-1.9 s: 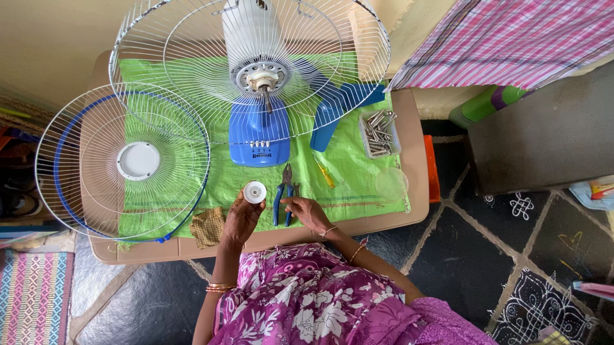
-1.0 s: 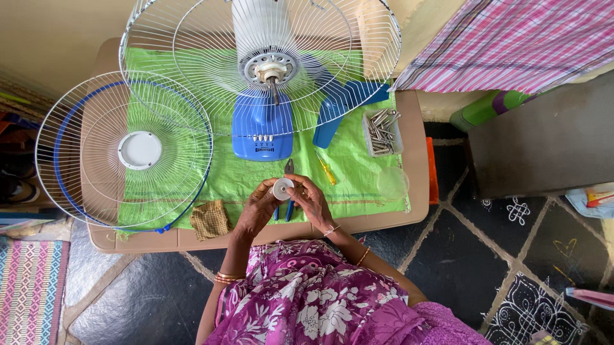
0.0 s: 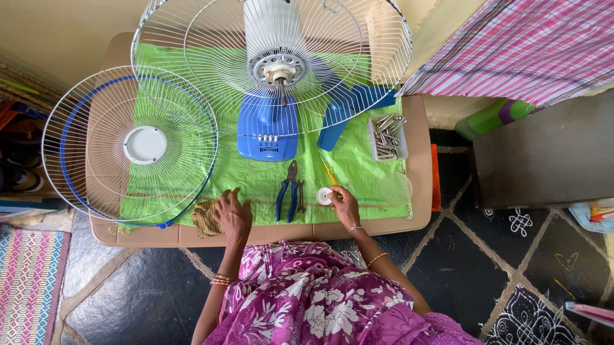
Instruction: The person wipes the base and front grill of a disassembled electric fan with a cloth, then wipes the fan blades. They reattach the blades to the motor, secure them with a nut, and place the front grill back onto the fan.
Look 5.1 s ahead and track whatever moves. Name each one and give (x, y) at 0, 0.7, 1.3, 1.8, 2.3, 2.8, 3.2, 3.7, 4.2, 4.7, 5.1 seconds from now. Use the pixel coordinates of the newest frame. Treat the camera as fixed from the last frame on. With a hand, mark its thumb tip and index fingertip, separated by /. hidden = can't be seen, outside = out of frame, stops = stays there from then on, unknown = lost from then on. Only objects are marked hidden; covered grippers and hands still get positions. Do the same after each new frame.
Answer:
brown checked cloth: (206, 218) (228, 154) (281, 165) (227, 170) (246, 194) (266, 195) (268, 191) (264, 140) (267, 139) (243, 119) (232, 96)
left hand: (248, 203)/(236, 189) (241, 163)/(229, 157) (282, 178)/(290, 167) (222, 187)/(231, 166) (244, 195)/(245, 186) (254, 196)/(256, 185) (262, 194)/(268, 189) (249, 212)/(222, 183) (249, 213)/(223, 183) stops
right hand: (330, 194)/(330, 190) (338, 203)/(339, 194) (352, 218)/(350, 212) (346, 205)/(344, 200) (325, 198)/(324, 191) (277, 216)/(282, 179) (281, 204)/(277, 186) (268, 152)/(264, 144) (279, 156)/(273, 146) (253, 146)/(248, 133) (238, 125)/(231, 107)

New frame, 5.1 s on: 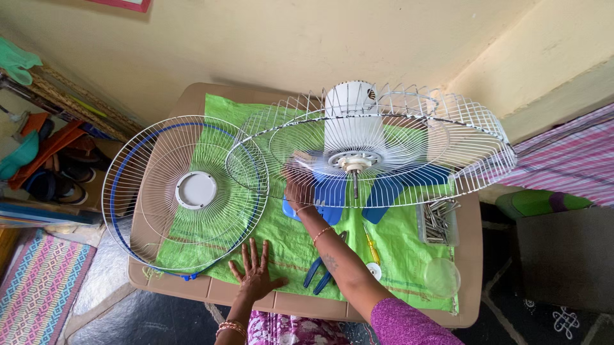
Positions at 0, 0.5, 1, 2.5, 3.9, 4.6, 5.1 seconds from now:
brown checked cloth: (297, 163) (292, 186) (331, 211) (332, 223) (343, 189) (287, 199) (341, 194)
right hand: (291, 183)/(287, 165) (285, 204)/(281, 188) (330, 225)/(326, 210) (332, 228)/(331, 219) (344, 208)/(340, 191) (288, 219)/(275, 210) (338, 203)/(338, 197)

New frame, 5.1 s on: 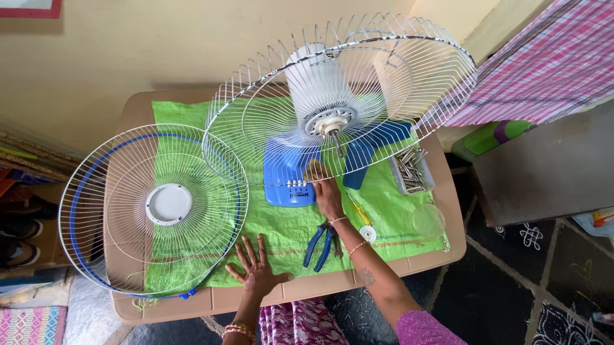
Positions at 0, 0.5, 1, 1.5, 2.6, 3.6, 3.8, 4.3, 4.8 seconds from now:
brown checked cloth: (316, 172) (270, 147) (270, 180) (308, 192) (282, 175) hidden hidden (295, 206) (301, 200)
right hand: (316, 181)/(314, 175) (264, 154)/(264, 141) (266, 191)/(260, 185) (314, 204)/(304, 194) (283, 180)/(279, 170) (316, 150)/(317, 143) (318, 164)/(316, 156) (304, 217)/(290, 212) (268, 156)/(261, 145)

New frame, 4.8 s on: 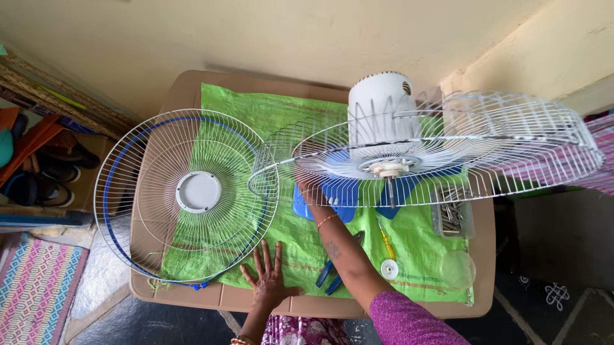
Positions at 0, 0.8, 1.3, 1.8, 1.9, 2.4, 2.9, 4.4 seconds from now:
brown checked cloth: (328, 217) (340, 210) (299, 180) (300, 178) (301, 175) (300, 186) (350, 219) (353, 191)
right hand: (303, 160)/(299, 148) (347, 220)/(340, 208) (302, 193)/(293, 181) (302, 186)/(293, 177) (302, 185)/(294, 176) (305, 197)/(294, 188) (357, 230)/(347, 219) (354, 205)/(351, 192)

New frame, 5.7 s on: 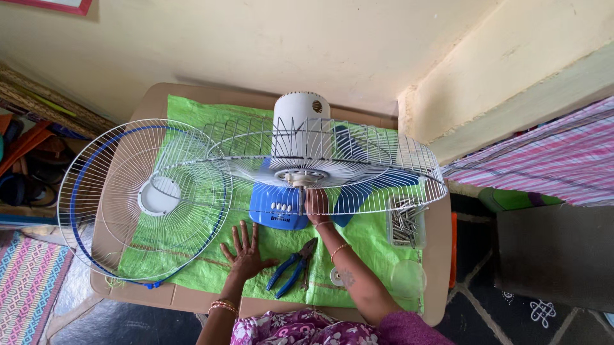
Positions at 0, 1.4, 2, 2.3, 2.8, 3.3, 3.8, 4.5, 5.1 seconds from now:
brown checked cloth: hidden hidden (246, 242) (271, 238) (287, 231) (295, 232) (240, 277) (386, 225) (242, 192)
left hand: (280, 264)/(254, 224) (228, 292)/(220, 247) (224, 302)/(224, 252) (220, 304)/(222, 259) (209, 302)/(208, 264) (210, 304)/(204, 263) (214, 297)/(209, 261) (185, 204)/(150, 162) (163, 183)/(159, 144)
right hand: (304, 189)/(304, 176) (251, 167)/(248, 150) (253, 257)/(241, 236) (268, 246)/(264, 234) (287, 242)/(287, 229) (292, 243)/(294, 232) (247, 274)/(251, 267) (387, 235)/(402, 222) (240, 205)/(235, 185)

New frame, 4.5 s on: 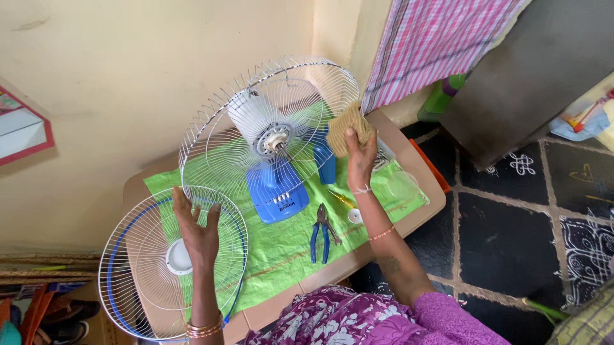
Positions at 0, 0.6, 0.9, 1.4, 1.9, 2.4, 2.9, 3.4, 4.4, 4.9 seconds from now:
brown checked cloth: (347, 129) (249, 191) (271, 196) (214, 133) (263, 101) (326, 138) (304, 110) (321, 208) (320, 124) (313, 189)
left hand: (216, 207)/(177, 188) (194, 197)/(178, 165) (198, 192)/(179, 163) (193, 188)/(177, 154) (191, 191)/(171, 155) (191, 189)/(170, 156) (195, 182)/(177, 153) (197, 189)/(176, 163) (202, 200)/(183, 190) (201, 203)/(185, 193)
right hand: (350, 131)/(356, 123) (254, 203)/(241, 188) (277, 197)/(276, 186) (221, 149)/(213, 140) (280, 105)/(268, 93) (332, 143)/(332, 134) (307, 120)/(304, 110) (326, 204)/(320, 197) (322, 134)/(324, 122) (310, 176)/(305, 176)

